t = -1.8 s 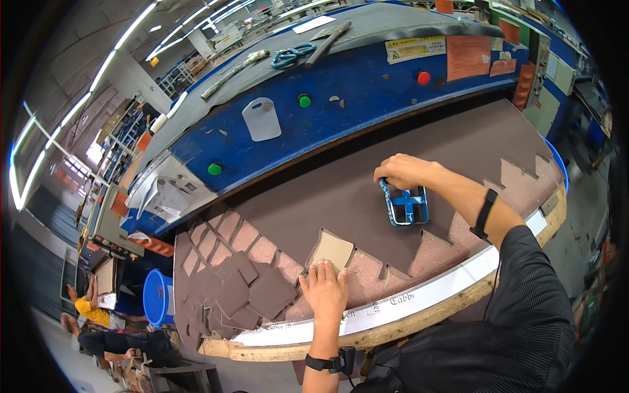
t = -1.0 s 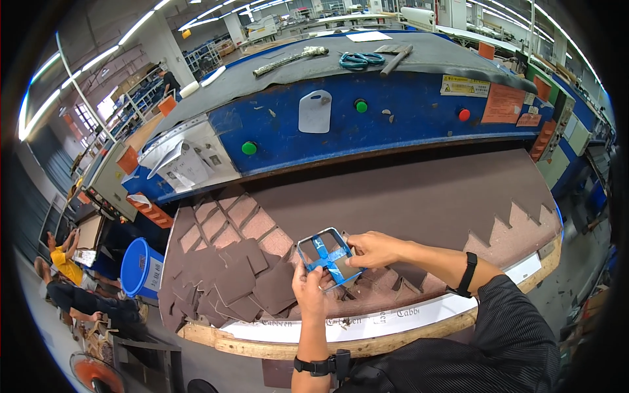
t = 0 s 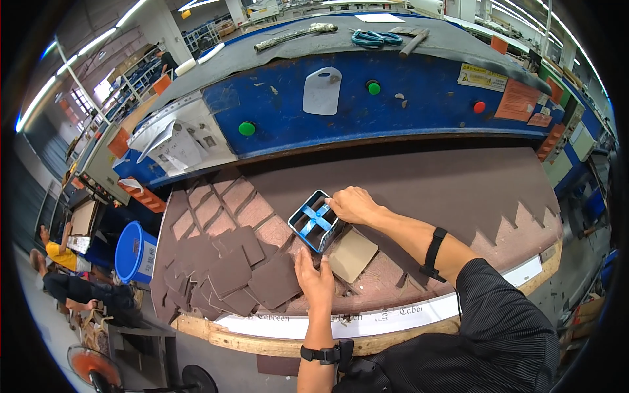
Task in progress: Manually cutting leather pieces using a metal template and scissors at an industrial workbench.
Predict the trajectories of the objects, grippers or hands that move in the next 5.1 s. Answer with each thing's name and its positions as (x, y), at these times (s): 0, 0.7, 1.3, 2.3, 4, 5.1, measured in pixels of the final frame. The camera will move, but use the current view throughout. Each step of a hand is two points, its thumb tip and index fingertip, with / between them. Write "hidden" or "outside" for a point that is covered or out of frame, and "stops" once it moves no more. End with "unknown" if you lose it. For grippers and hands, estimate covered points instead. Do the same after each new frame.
blue square metal cutting die: (316, 220) (318, 219) (319, 217) (324, 222) (321, 226) (333, 152)
wood-edged sliding press table covered with brown leather: (362, 236) (362, 236) (362, 236) (362, 236) (362, 236) (382, 184)
left hand: (324, 258)/(303, 248) (326, 250)/(310, 244) (323, 257)/(311, 244) (322, 265)/(313, 250) (325, 270)/(316, 253) (348, 233)/(344, 236)
right hand: (329, 200)/(341, 208) (343, 229)/(331, 196) (346, 223)/(345, 211) (358, 191)/(346, 182) unknown

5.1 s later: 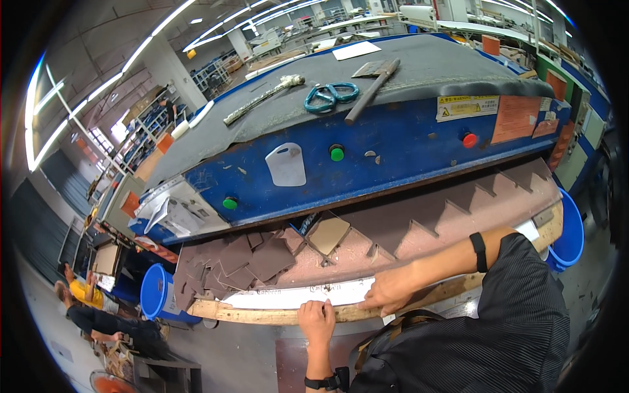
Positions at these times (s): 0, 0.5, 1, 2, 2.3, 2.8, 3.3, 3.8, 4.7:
blue square metal cutting die: (305, 223) (305, 223) (305, 223) (305, 223) (305, 223) (305, 223) (305, 223) (305, 223) (314, 325)
wood-edged sliding press table covered with brown leather: (371, 241) (373, 221) (475, 196) (475, 196) (490, 198) (498, 200) (414, 252) (333, 311) (327, 356)
left hand: (325, 302)/(322, 305) (328, 251)/(323, 254) (265, 205)/(257, 214) (390, 232)/(383, 230) (397, 234)/(390, 233) (400, 241)/(393, 241) (399, 302)/(393, 302) (366, 368)/(363, 363) (315, 390)/(314, 387)
right hand: (382, 314)/(359, 302) (355, 272)/(359, 249) (453, 153)/(464, 138) (456, 179)/(471, 169) (436, 219)/(442, 220) (439, 235)/(445, 231) (442, 296)/(447, 295) (406, 352)/(411, 348) (291, 366)/(297, 364)

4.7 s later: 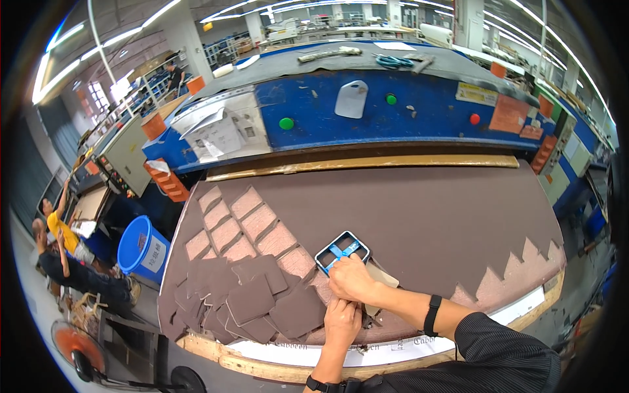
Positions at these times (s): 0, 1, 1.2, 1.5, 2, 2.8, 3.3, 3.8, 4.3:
blue square metal cutting die: (342, 253) (356, 281) (356, 286) (374, 259) (358, 278) (357, 258) (334, 276) (319, 237) (314, 232)
square brown leather piece: hidden (353, 300) (347, 302) (334, 301) (342, 314) stops
left hand: (359, 307)/(359, 302) (364, 300)/(364, 290) (361, 305)/(360, 298) (326, 314)/(331, 304) (350, 321)/(323, 308) (351, 305)/(328, 281) (358, 290)/(340, 269) (320, 259)/(305, 247) (320, 259)/(310, 246)
right hand: (333, 280)/(338, 279) (370, 294)/(387, 297) (371, 294)/(379, 302) (405, 248)/(397, 256) (395, 254)/(389, 265) (370, 248)/(374, 259) (356, 246)/(346, 256) (339, 208)/(348, 216) (333, 204)/(340, 209)

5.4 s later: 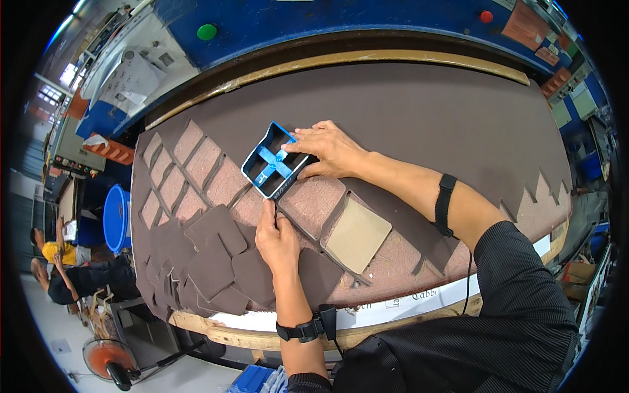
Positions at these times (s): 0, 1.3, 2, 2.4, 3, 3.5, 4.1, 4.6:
right hand: (304, 180)/(286, 148) (305, 176)/(289, 141) (304, 186)/(284, 156) (307, 186)/(287, 154) (296, 179)/(277, 134) (307, 184)/(285, 152) (306, 175)/(286, 143) (305, 188)/(284, 155)

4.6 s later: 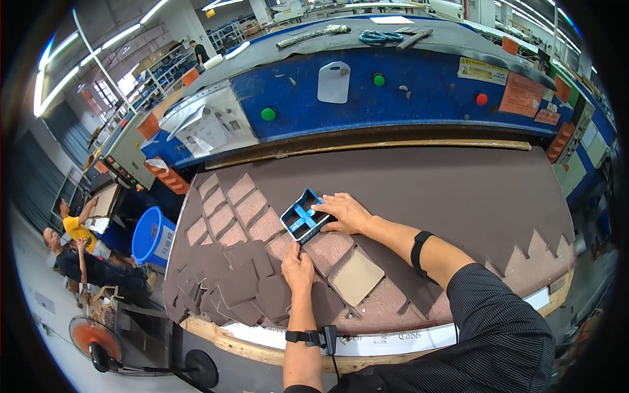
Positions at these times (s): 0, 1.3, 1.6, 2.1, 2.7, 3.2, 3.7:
wood-edged sliding press table covered with brown leather: (371, 241) (422, 154) (405, 145) (388, 131) (388, 131) (389, 143) (421, 150)
left hand: (301, 254)/(295, 242) (382, 201)/(378, 207) (376, 173)/(370, 178) (296, 114)/(273, 107) (306, 109)/(277, 103) (418, 169)/(411, 172) (415, 171)/(408, 173)
right hand: (325, 231)/(314, 206) (408, 232)/(400, 201) (402, 198)/(399, 175) (467, 82)/(477, 73) (486, 68)/(499, 67) (443, 164)/(446, 160) (440, 172)/(444, 174)

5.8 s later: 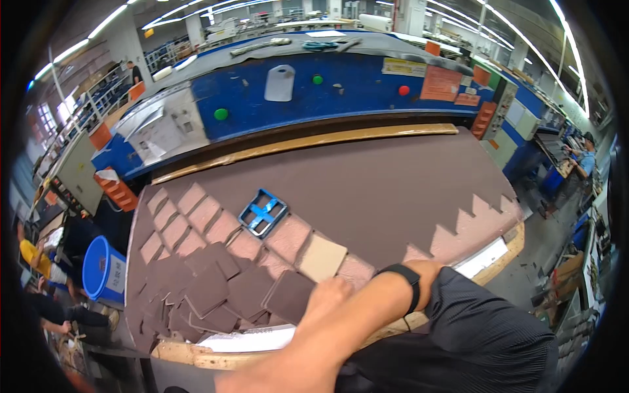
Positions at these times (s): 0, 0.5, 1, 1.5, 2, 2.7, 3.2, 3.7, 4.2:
blue square metal cutting die: (262, 213) (255, 211) (260, 202) (300, 191) (289, 267) (318, 227) (309, 232) (257, 225) (230, 182)
square brown leather piece: hidden hidden hidden hidden (291, 274) (278, 262) (284, 278) (289, 292) (289, 292)
left hand: (350, 296)/(344, 293) (279, 258)/(276, 251) (281, 252)/(278, 249) (280, 252)/(274, 244) (299, 279)/(294, 268) (263, 286)/(265, 286) (304, 272)/(277, 243) (266, 242)/(256, 221) (229, 226)/(217, 212)
right hand: outside (253, 242)/(260, 231) (255, 227)/(259, 226) (291, 185)/(308, 196) (293, 265)/(313, 272) (340, 207)/(334, 217) (314, 196)/(304, 206) (266, 200)/(271, 198) (240, 165)/(250, 171)

